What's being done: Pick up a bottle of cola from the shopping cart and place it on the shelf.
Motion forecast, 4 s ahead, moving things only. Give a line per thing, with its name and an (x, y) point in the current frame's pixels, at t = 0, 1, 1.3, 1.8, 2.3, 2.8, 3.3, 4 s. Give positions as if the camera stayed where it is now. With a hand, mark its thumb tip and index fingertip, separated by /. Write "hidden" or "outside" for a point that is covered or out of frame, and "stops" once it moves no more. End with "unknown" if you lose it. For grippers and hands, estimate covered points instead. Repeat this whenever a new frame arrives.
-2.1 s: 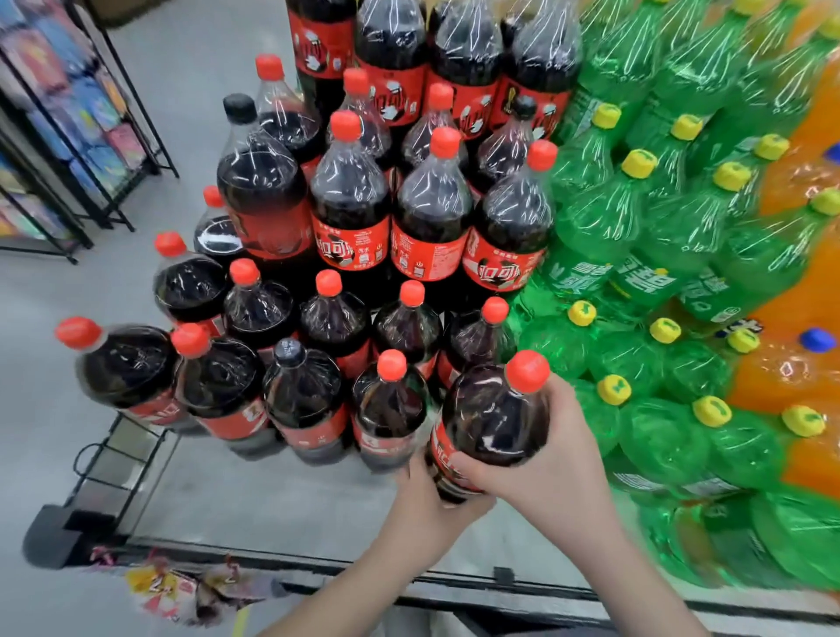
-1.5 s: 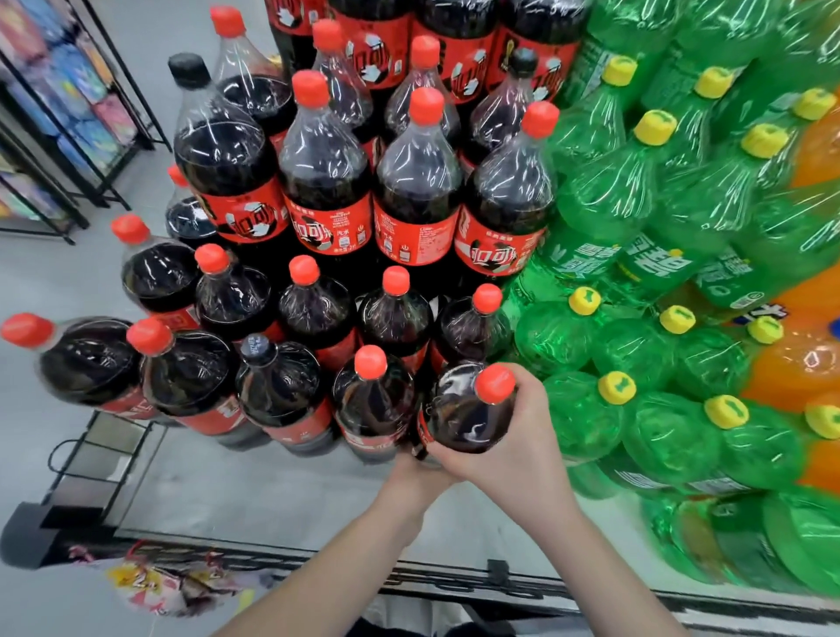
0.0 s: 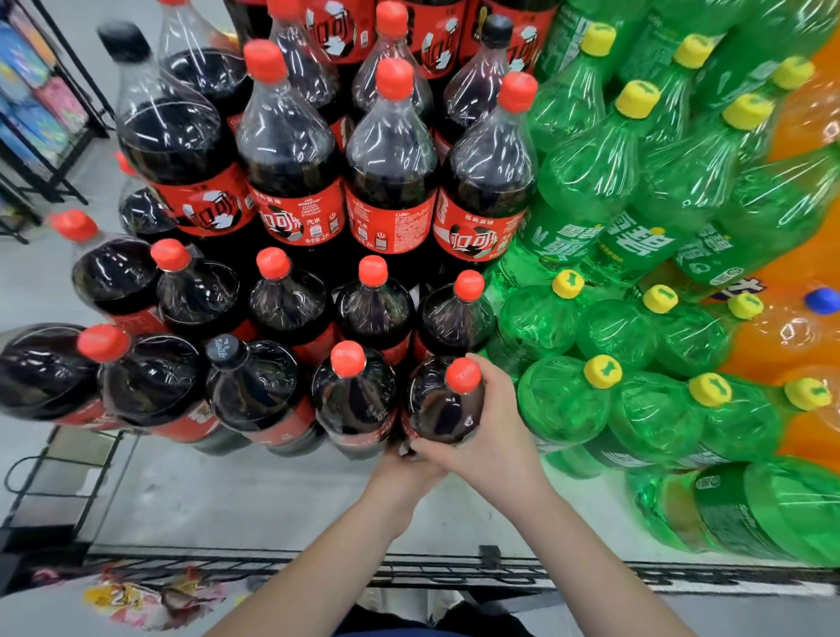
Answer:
large cola bottle with red cap: (442, 402) (442, 423) (442, 423) hidden hidden hidden hidden hidden
left hand: (460, 457)/(439, 424) (463, 472)/(466, 465) outside unknown
right hand: (414, 450)/(464, 357) (559, 494)/(620, 422) unknown

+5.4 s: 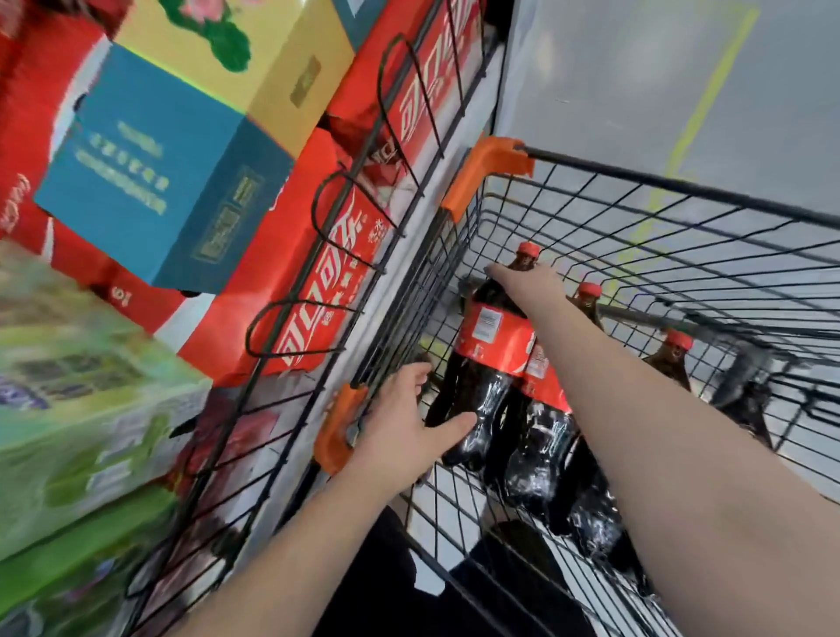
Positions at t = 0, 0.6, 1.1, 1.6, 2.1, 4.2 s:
large cola bottle with red cap: (490, 361) (501, 362) (516, 342) (693, 227) hidden hidden
left hand: (471, 413)/(427, 361) (492, 443)/(453, 369) (511, 441)/(477, 366) (633, 447)/(584, 269) unknown
right hand: (486, 261)/(511, 278) (504, 276)/(533, 284) (520, 270)/(551, 272) unknown

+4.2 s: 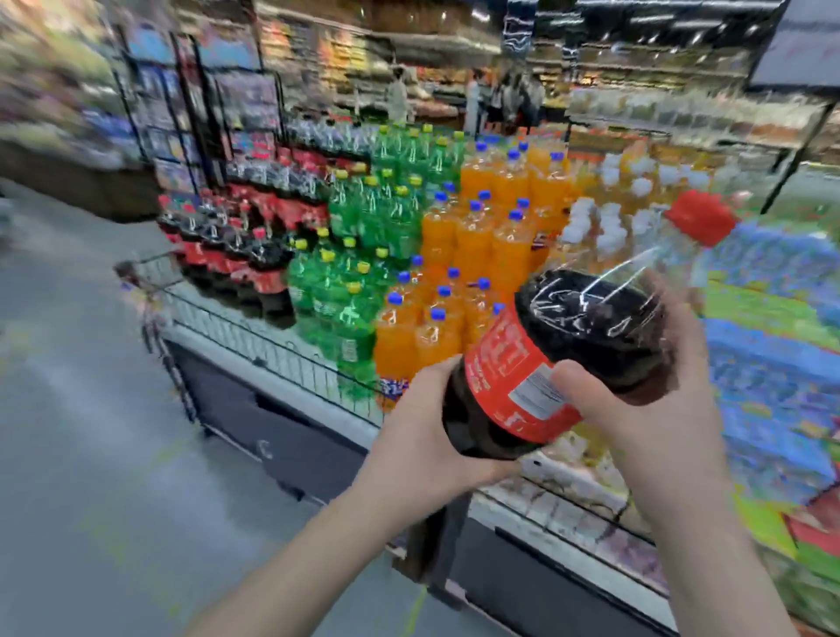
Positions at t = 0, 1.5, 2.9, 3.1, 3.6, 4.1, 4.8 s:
large cola bottle with red cap: (558, 352) (115, 229) (172, 242) (176, 259) (183, 278) (183, 286) (184, 288)
left hand: (521, 466)/(484, 362) (83, 255)/(39, 221) (133, 234)/(127, 215) (138, 235)/(137, 217) (141, 245)/(147, 228) (144, 248)/(151, 234) (145, 251)/(156, 243)
right hand: (565, 384)/(648, 278) (33, 195)/(74, 184) (99, 194)/(126, 168) (111, 214)/(138, 189) (118, 234)/(152, 215) (122, 242)/(157, 226) (120, 238)/(158, 224)

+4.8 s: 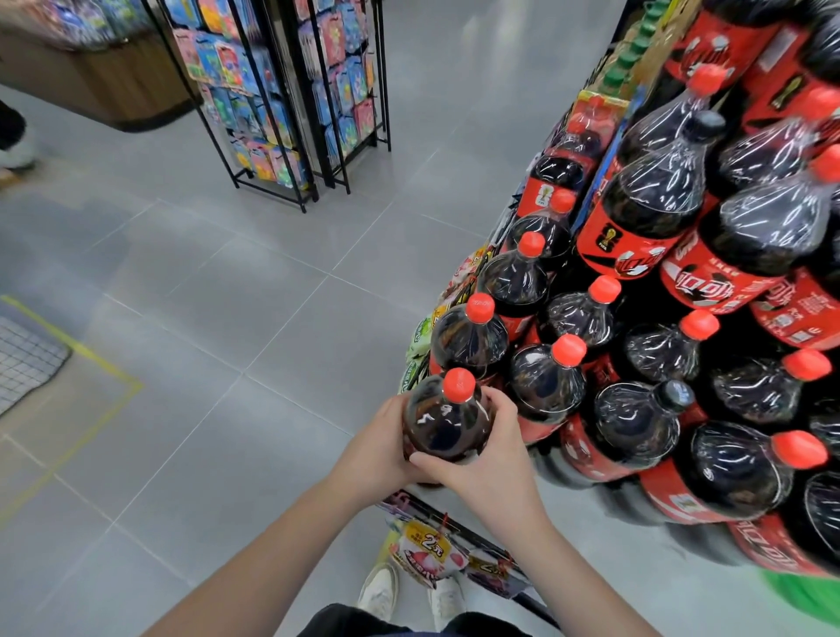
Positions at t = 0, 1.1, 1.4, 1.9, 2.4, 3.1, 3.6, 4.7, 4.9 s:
left hand: (459, 467)/(438, 400) (445, 442)/(420, 360) (517, 462)/(496, 372) unknown
right hand: (412, 465)/(473, 386) (454, 440)/(486, 411) (581, 524)/(604, 467) unknown

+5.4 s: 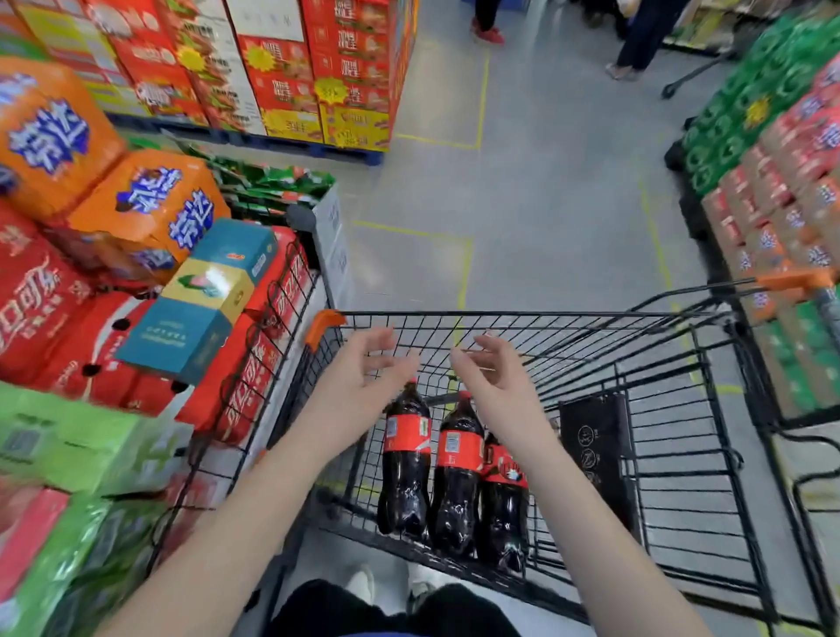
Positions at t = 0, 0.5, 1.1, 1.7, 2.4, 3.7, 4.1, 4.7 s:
large cola bottle with red cap: (406, 460) (406, 460) (407, 459) (408, 455) (412, 463) outside hidden hidden
left hand: (418, 358)/(399, 328) (412, 407)/(383, 396) (405, 463)/(373, 450) (419, 466)/(373, 452) (430, 515)/(406, 485) (397, 248)/(341, 122) (333, 227)/(240, 56) outside
right hand: (454, 350)/(473, 333) (418, 373)/(443, 373) (384, 389)/(423, 394) (396, 393)/(405, 401) (400, 395)/(412, 399) outside unknown

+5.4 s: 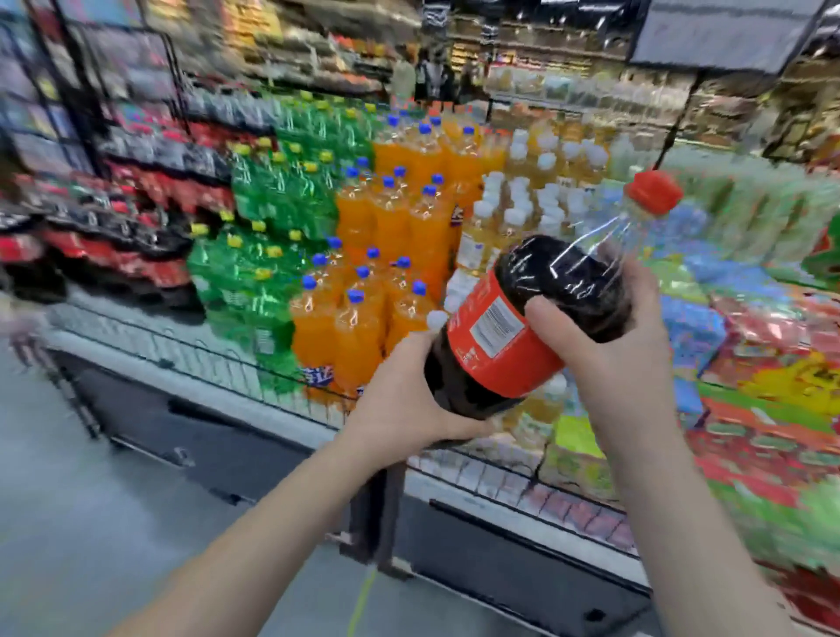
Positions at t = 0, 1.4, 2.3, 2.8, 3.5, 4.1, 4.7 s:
large cola bottle with red cap: (532, 322) outside outside outside (28, 232) (36, 249) (39, 253)
left hand: (484, 427)/(468, 354) outside outside (6, 238)/outside (36, 265)/(44, 268) (38, 272)/(55, 277) (43, 284)/(59, 288)
right hand: (532, 310)/(590, 244) outside outside outside outside/(15, 194) outside/(41, 223) outside/(44, 219)

